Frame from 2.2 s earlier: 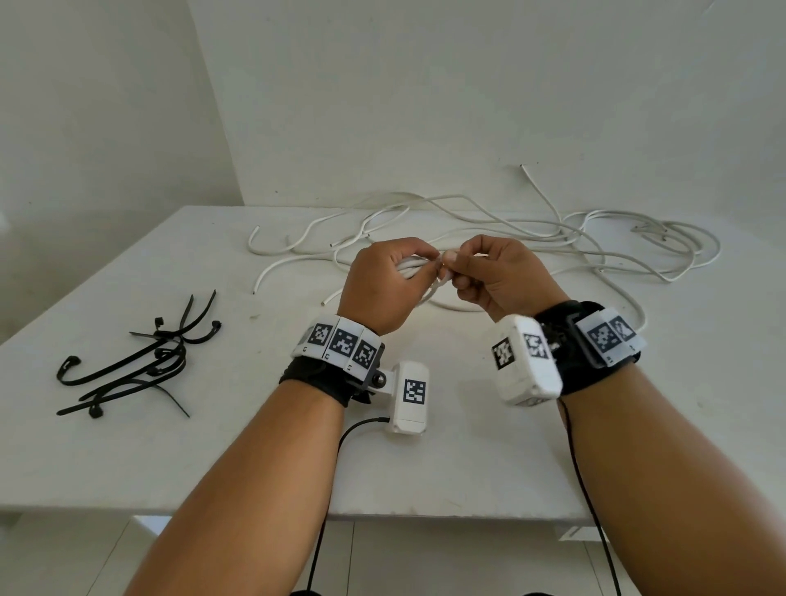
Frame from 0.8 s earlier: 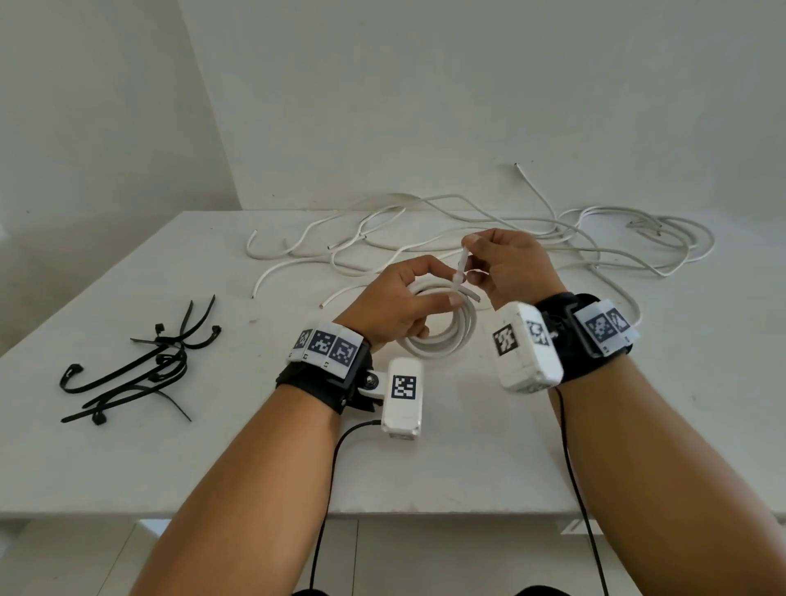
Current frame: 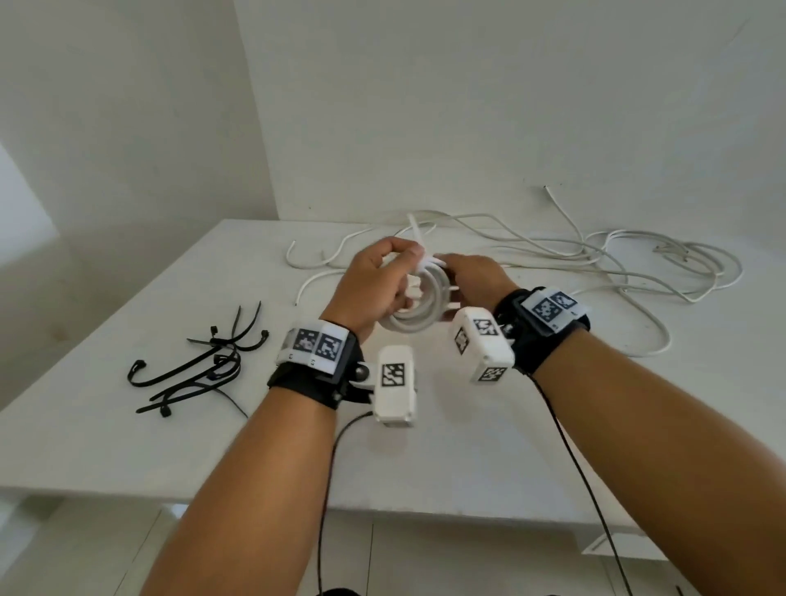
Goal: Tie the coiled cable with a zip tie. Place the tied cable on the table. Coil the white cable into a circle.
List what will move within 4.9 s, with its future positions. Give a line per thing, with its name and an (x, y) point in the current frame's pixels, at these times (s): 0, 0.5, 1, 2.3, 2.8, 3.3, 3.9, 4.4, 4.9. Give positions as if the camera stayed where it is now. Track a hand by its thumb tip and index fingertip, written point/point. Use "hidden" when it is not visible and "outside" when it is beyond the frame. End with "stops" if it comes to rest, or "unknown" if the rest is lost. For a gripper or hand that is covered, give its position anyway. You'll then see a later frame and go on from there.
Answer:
coiled white cable: (416, 300) (244, 254) (231, 229) hidden (215, 255) stops
white zip tie: (419, 240) (272, 236) (256, 222) hidden hidden hidden hidden hidden hidden
white cable: (352, 235) (352, 235) (352, 235) (337, 219) (388, 158) (456, 142) (472, 190) (430, 257) (441, 295)
left hand: (415, 249)/(420, 255) (256, 260)/(254, 239) (237, 233)/(221, 228) (302, 222)/(301, 223) (351, 138)/(352, 142) (422, 140)/(433, 162) (453, 209)/(431, 256) (404, 190)/(422, 199) (438, 266)/(430, 294)
right hand: (432, 262)/(425, 278) (335, 357)/(391, 343) (333, 365)/(392, 311) (340, 362)/(402, 292) (353, 343)/(397, 302) (443, 177)/(448, 134) (497, 177)/(497, 184) (440, 279)/(438, 293) (451, 307)/(441, 312)

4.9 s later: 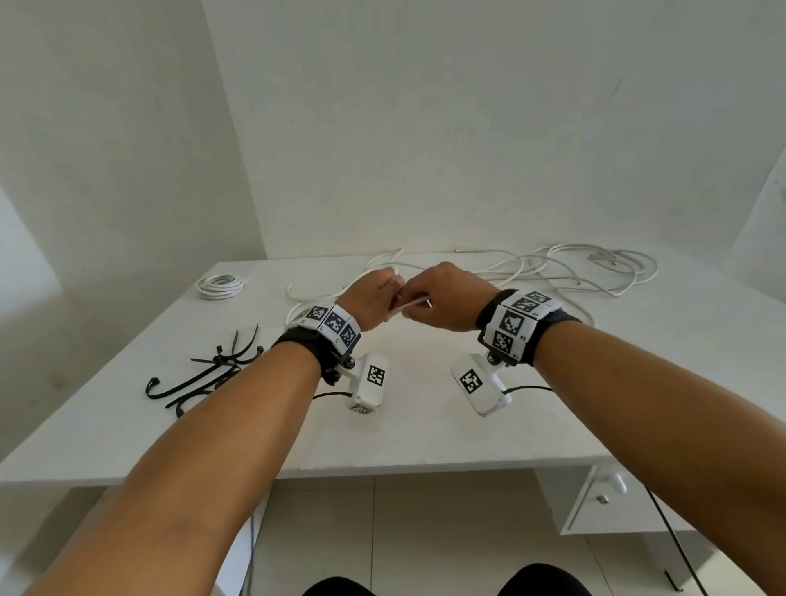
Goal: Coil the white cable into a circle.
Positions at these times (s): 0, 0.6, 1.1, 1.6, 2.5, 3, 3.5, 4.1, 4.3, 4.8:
white cable: (405, 304) (420, 268) (402, 288) (394, 324) (414, 280) (405, 277) (389, 314) (407, 312) (410, 310) (421, 294)
left hand: (396, 278)/(392, 299) (408, 269)/(398, 303) (388, 239)/(395, 256) (393, 273)/(395, 299) (407, 268)/(400, 306) (391, 224)/(398, 254) (386, 250)/(391, 277) (401, 284)/(401, 313) (407, 306)/(408, 325) (417, 275)/(406, 316)
right hand: (408, 307)/(401, 312) (430, 256)/(433, 261) (410, 294)/(400, 312) (399, 335)/(407, 345) (419, 269)/(420, 271) (411, 286)/(423, 320) (398, 330)/(406, 341) (412, 319)/(413, 320) (412, 311)/(416, 311) (424, 276)/(426, 278)

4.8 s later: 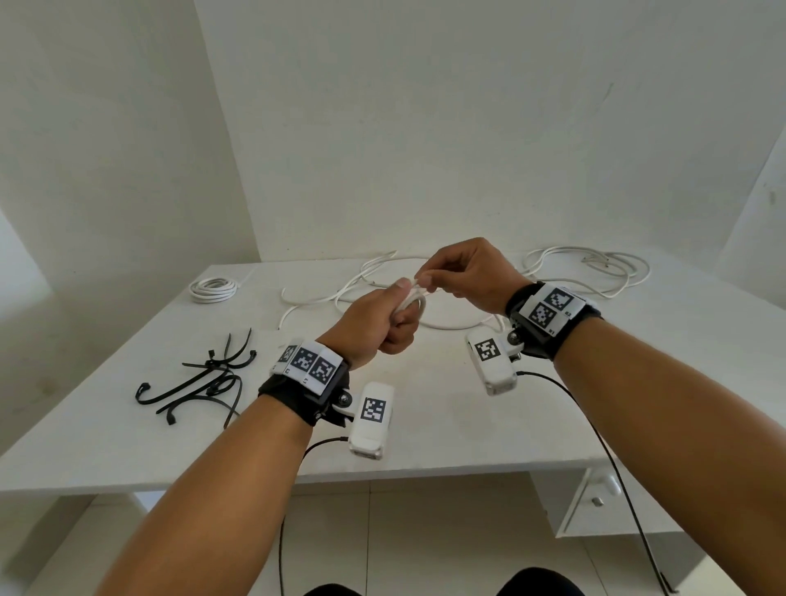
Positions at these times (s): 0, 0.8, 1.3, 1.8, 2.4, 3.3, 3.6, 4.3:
white cable: (414, 297) (387, 294) (409, 306) (417, 287) (402, 294) (400, 308) (397, 321) (318, 327)
left hand: (410, 278)/(399, 319) (396, 249)/(395, 275) (416, 287)/(400, 325) (405, 259)/(396, 286) (385, 245)/(390, 302) (391, 265)/(390, 306) (383, 276)/(393, 293) (310, 290)/(321, 300)
right hand: (418, 278)/(420, 281) (390, 320)/(401, 338) (420, 296)/(420, 293) (423, 266)/(411, 264) (419, 282)/(413, 262) (410, 289)/(402, 271) (399, 299)/(383, 281) (320, 308)/(330, 303)

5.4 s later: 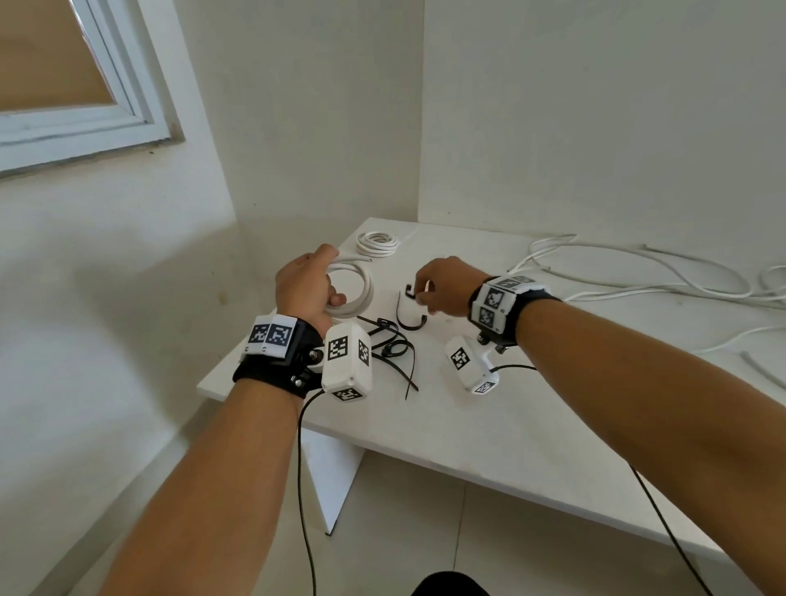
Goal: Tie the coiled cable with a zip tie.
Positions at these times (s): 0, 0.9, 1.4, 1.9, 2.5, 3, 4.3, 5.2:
white cable: (348, 288) (613, 328) (627, 359) (612, 299) (581, 302) (597, 335) (599, 319) (611, 323)
black zip tie: (411, 292) (618, 324) (621, 340) (598, 266) (569, 267) (613, 307) (610, 309) (631, 320)
left hand: (338, 254)/(328, 268) (617, 290)/(609, 300) (643, 322)/(634, 334) (590, 281)/(599, 289) (565, 277)/(569, 285) (611, 303)/(605, 318) (601, 286)/(599, 298) (624, 303)/(620, 309)
right hand: (420, 296)/(419, 300) (653, 320)/(645, 330) (646, 311)/(642, 313) (591, 318)/(594, 300) (610, 284)/(605, 285) (625, 286)/(625, 289) (629, 290)/(622, 287) (631, 298)/(646, 298)

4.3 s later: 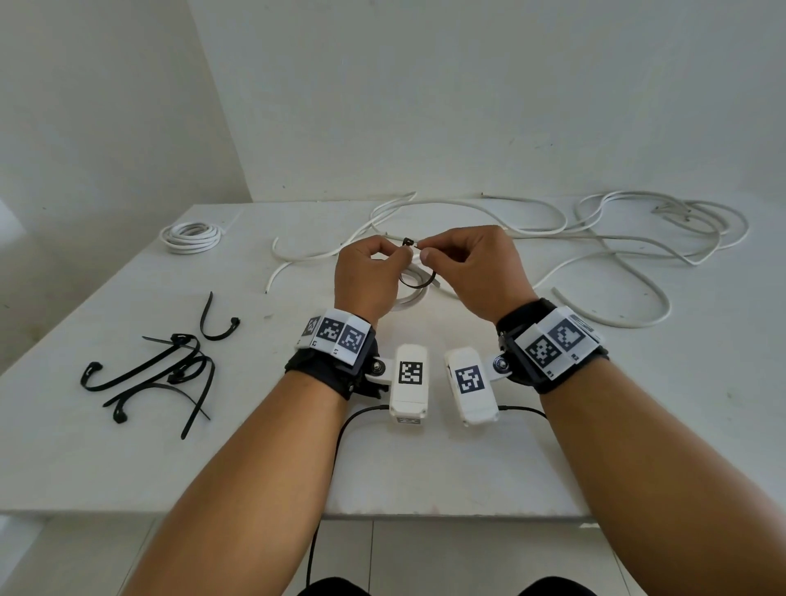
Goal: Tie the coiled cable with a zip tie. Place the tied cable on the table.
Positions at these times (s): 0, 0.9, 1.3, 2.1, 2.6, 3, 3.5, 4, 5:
white cable: (411, 285) (422, 288) (425, 290) (447, 309) (413, 291) (351, 253) (238, 201) (251, 224) hidden
black zip tie: (418, 273) (439, 281) (439, 276) (462, 262) (404, 240) (354, 222) (230, 172) (247, 196) (254, 202)
left hand: (408, 249)/(407, 263) (430, 263)/(428, 271) (435, 261)/(436, 270) (448, 267)/(456, 279) (416, 240)/(416, 258) (328, 188)/(342, 236) (233, 210)/(236, 190) (248, 231)/(244, 220) (278, 258)/(279, 253)
right hand: (428, 249)/(422, 248) (433, 258)/(449, 254) (435, 248)/(443, 255) (466, 231)/(468, 243) (438, 229)/(427, 257) (397, 253)/(388, 282) (323, 320)/(350, 313) (324, 332)/(365, 312) (331, 316)/(366, 313)

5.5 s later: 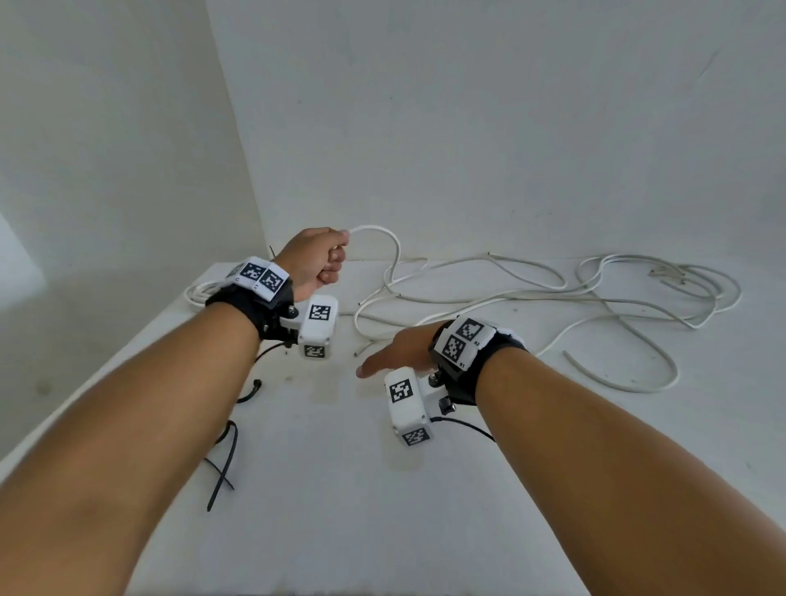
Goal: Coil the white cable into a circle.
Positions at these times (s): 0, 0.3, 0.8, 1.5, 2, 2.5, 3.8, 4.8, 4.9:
white cable: (383, 234) (406, 262) (473, 281) (446, 326) (470, 348) (490, 340) (453, 320) (476, 344) (478, 341)
left hand: (345, 236)/(340, 244) (380, 260)/(381, 275) (451, 266)/(452, 292) (370, 265)/(385, 267) (451, 311)/(451, 345) (474, 314)/(470, 348) (399, 270)/(410, 275) (467, 313)/(465, 350) (469, 308)/(460, 349)
right hand: (359, 368)/(392, 369) (411, 325)/(430, 343) (478, 276)/(469, 294) (465, 333)/(470, 344) (462, 343)/(468, 357) (476, 327)/(486, 329) (463, 314)/(447, 321) (472, 327)/(477, 325) (482, 315)/(483, 312)

